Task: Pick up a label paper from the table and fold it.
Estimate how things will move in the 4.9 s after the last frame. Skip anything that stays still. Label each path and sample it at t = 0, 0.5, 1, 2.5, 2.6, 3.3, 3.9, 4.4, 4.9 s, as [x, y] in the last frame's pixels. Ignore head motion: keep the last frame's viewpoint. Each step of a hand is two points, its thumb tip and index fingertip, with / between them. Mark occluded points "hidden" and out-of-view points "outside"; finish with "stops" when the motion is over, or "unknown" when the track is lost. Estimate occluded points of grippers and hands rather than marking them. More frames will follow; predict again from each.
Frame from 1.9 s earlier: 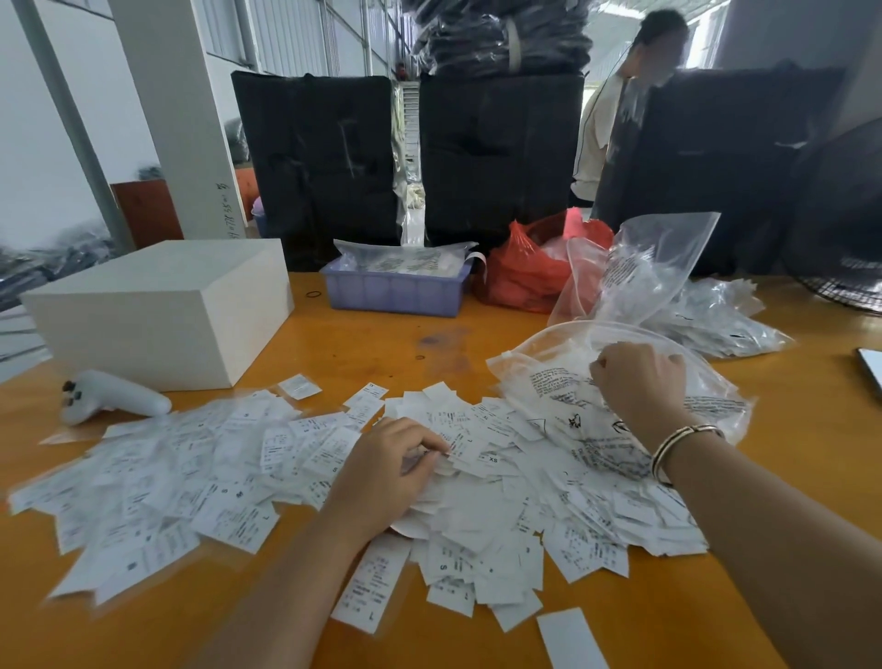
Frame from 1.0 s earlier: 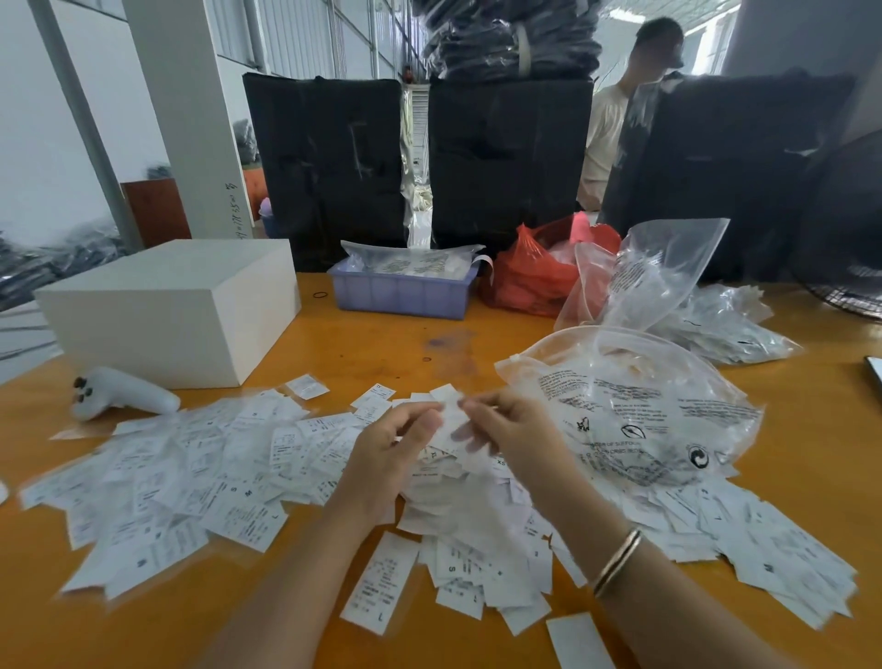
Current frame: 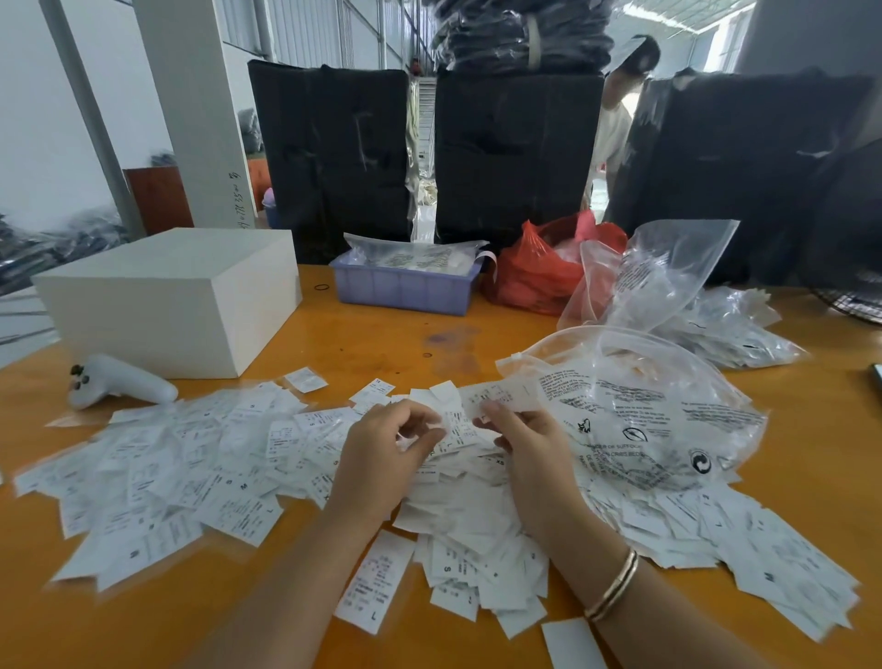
white printed label: [493, 397] [487, 395] [481, 418] [474, 419] [475, 418] [470, 428] [467, 428] [490, 408] [467, 427]
small clear plastic sleeve: [440, 430] [441, 432] [442, 434] [439, 445] [440, 446] [439, 452] [438, 455] [436, 443] [436, 453]
left hand: [444, 430]/[440, 422] [448, 433]/[444, 420] [439, 430]/[436, 419] [438, 407]/[444, 417] stops
right hand: [479, 402]/[484, 410] [480, 394]/[474, 405] [491, 410]/[495, 361] [480, 421]/[469, 427] [482, 418]/[471, 423] [481, 433]/[468, 437] [466, 425]/[466, 436] [487, 404]/[482, 416] [465, 423]/[463, 435]

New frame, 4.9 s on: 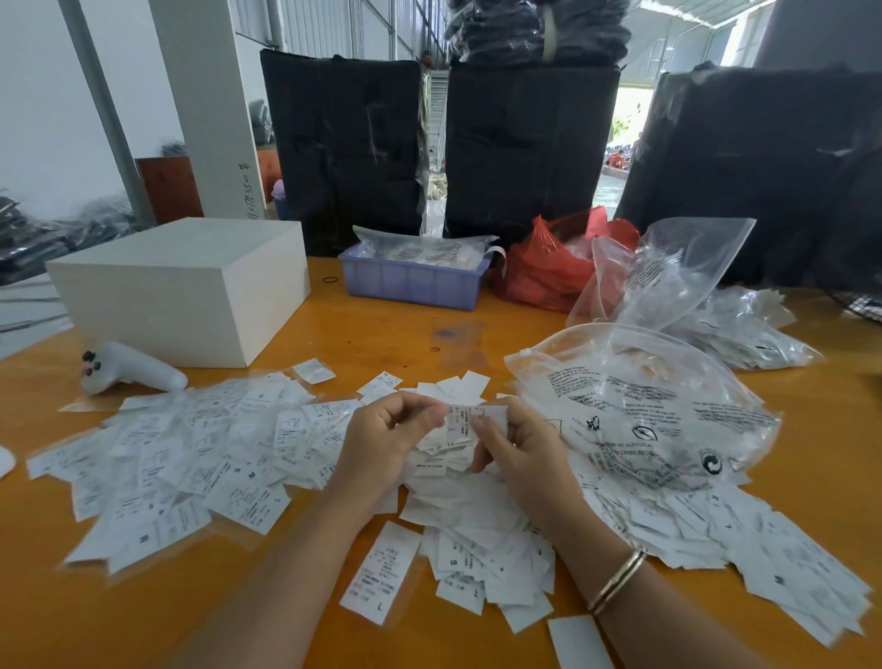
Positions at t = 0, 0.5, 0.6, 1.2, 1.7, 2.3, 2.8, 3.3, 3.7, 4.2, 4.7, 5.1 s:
small clear plastic sleeve: [444, 447] [445, 451] [445, 451] [445, 454] [443, 460] [441, 460] [448, 470] stops
left hand: [445, 405]/[445, 407] [449, 409]/[450, 414] [450, 410]/[448, 415] [455, 410]/[452, 420] [456, 414]/[456, 410] [444, 408]/[455, 412] [461, 436]/[462, 409] [461, 428]/[457, 401] [464, 434]/[450, 433] [452, 420]/[452, 419] [452, 421]/[446, 421] [457, 421]/[448, 412]
right hand: [473, 417]/[472, 430] [469, 423]/[470, 439] [470, 422]/[468, 433] [469, 424]/[462, 432] [466, 425]/[456, 434] [466, 421]/[452, 410] [476, 420]/[460, 419] [467, 423]/[443, 412] [477, 418]/[453, 411] [471, 419]/[470, 425] [468, 421]/[465, 424] [467, 439]/[463, 433]

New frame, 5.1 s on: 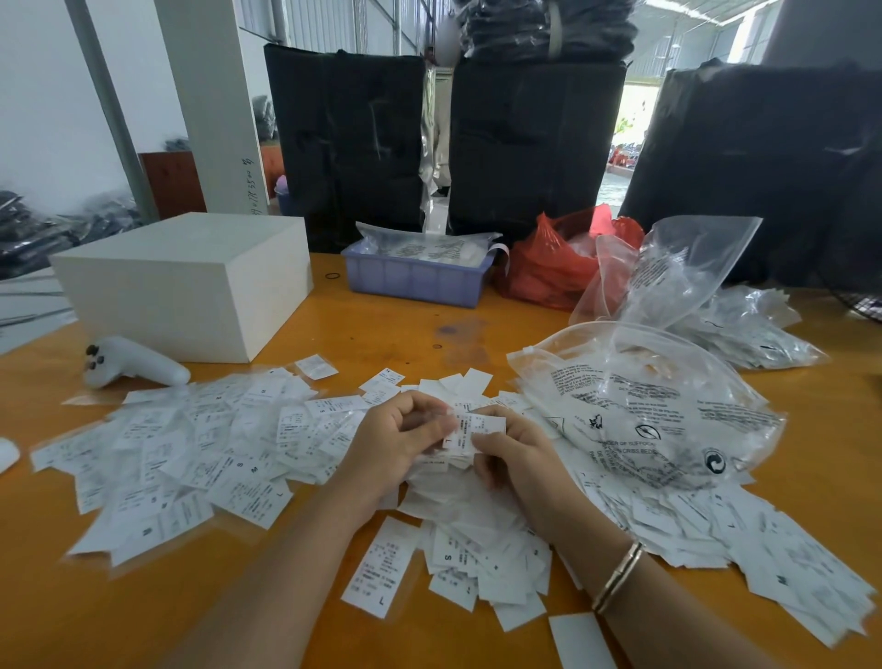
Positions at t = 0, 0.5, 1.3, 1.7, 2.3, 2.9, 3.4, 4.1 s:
white printed label: [473, 433] [478, 435] [478, 443] [479, 441] [489, 433] [472, 424] [452, 447] [447, 452]
small clear plastic sleeve: [448, 468] [451, 467] [452, 469] [453, 466] [462, 458] [462, 444] [452, 451] [447, 449]
left hand: [459, 418]/[451, 409] [453, 417]/[455, 420] [459, 412]/[451, 428] [447, 404]/[453, 424] [464, 420]/[465, 424] [455, 415]/[452, 412] [457, 416]/[452, 413] [442, 406]/[446, 413]
right hand: [470, 436]/[465, 430] [480, 436]/[468, 433] [465, 428]/[470, 444] [471, 424]/[474, 443] [477, 421]/[483, 444] [482, 421]/[480, 417] [463, 430]/[455, 432] [474, 420]/[480, 403]

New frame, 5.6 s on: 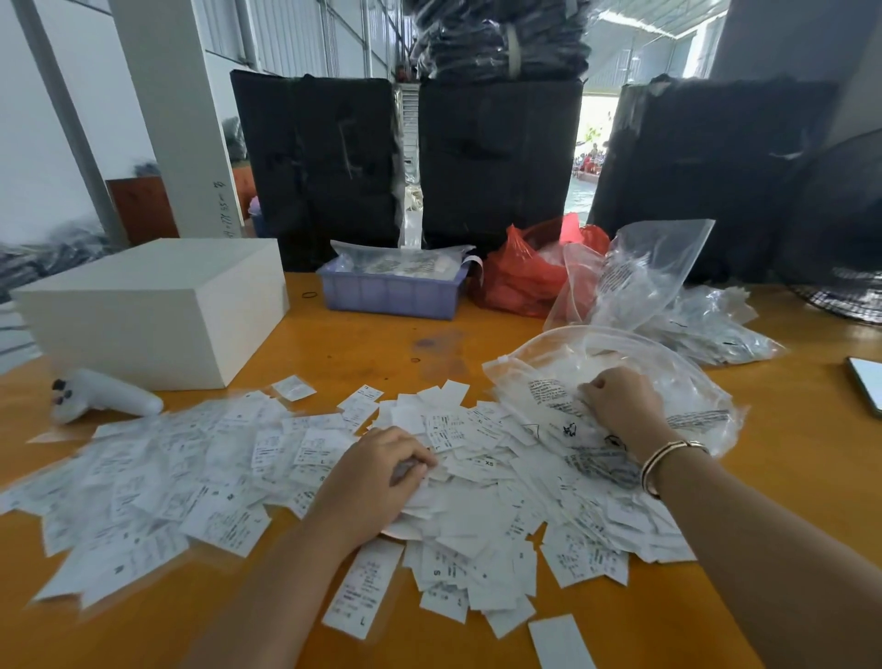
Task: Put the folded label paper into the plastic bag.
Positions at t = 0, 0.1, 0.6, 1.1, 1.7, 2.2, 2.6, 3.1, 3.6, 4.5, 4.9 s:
white printed label: hidden hidden hidden hidden [469, 388] [473, 398] [476, 399] [457, 412] [447, 424] [466, 394] [473, 388]
small clear plastic sleeve: hidden hidden [433, 441] [419, 439] [415, 442] [417, 441] [416, 441] [415, 431] [414, 441] [419, 439] [422, 446]
left hand: [428, 461]/[441, 461] [426, 460]/[439, 461] [423, 422]/[426, 407] [400, 425]/[412, 419] [414, 419]/[412, 419] [416, 419]/[414, 418] [416, 418]/[414, 416] [407, 409]/[407, 409] [413, 414]/[413, 411] [403, 406]/[424, 420] [410, 411]/[436, 422]
right hand: [589, 388]/[596, 412] [597, 377]/[604, 406] [431, 406]/[432, 418] [448, 441]/[435, 422] [475, 411]/[455, 393] [460, 405]/[465, 392] [469, 389]/[466, 398] [452, 405]/[450, 409] [439, 416]/[436, 415] [463, 388]/[466, 378] [470, 377]/[472, 369]

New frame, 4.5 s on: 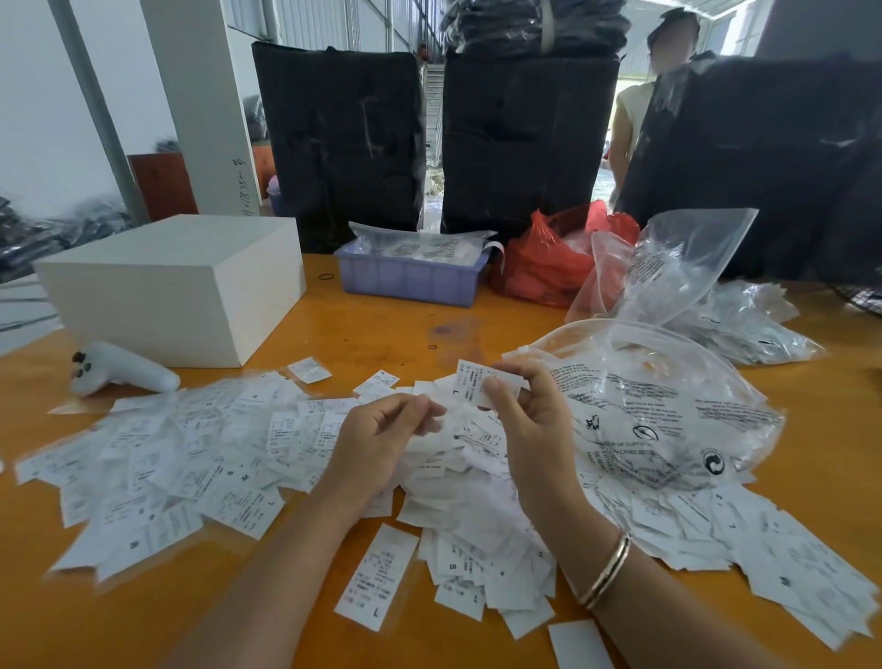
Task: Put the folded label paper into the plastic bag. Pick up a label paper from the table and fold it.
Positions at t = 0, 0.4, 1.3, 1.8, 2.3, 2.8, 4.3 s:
white printed label: [489, 385] [497, 379] [477, 397] [464, 419] [456, 431] [440, 451] hidden
small clear plastic sleeve: [438, 429] [442, 437] [439, 432] [437, 434] [446, 441] [440, 448] hidden
left hand: [423, 395]/[444, 410] [431, 399]/[456, 412] [427, 397]/[448, 413] [428, 400]/[434, 399] [444, 420]/[442, 416] [446, 420]/[445, 414] [415, 426]/[430, 411]
right hand: [485, 378]/[489, 368] [494, 367]/[498, 359] [475, 387]/[474, 381] [476, 403]/[461, 402] [464, 414]/[445, 404] [450, 428]/[445, 429] [608, 393]/[609, 403]

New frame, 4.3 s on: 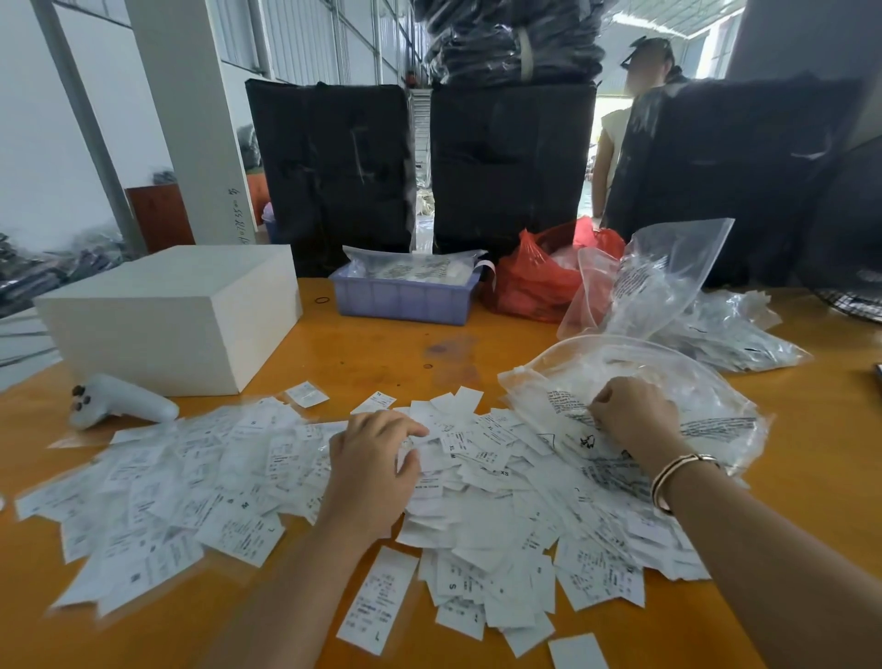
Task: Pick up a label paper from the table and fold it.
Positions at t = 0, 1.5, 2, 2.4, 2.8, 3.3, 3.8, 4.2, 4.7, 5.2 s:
white printed label: hidden hidden hidden hidden [455, 453] [460, 454] [459, 458] [463, 446] [476, 418] [463, 437]
small clear plastic sleeve: hidden [423, 444] [421, 435] [412, 429] [409, 417] [407, 431] [423, 438] [435, 445] [442, 452] [438, 457]
left hand: [411, 446]/[426, 430] [417, 423]/[417, 415] [409, 415]/[415, 410] [409, 404]/[410, 423] [397, 439]/[407, 409] [393, 414]/[404, 402] [424, 421]/[413, 422] [442, 446]/[434, 439] [454, 459]/[444, 436] [443, 444]/[433, 436]
right hand: [600, 406]/[602, 416] [454, 447]/[446, 435] [456, 448]/[449, 446] [450, 450]/[453, 455] [470, 461]/[445, 461] [472, 452]/[446, 448] [474, 451]/[444, 445] [484, 442]/[459, 421] [476, 422]/[482, 409] [470, 431]/[462, 425]

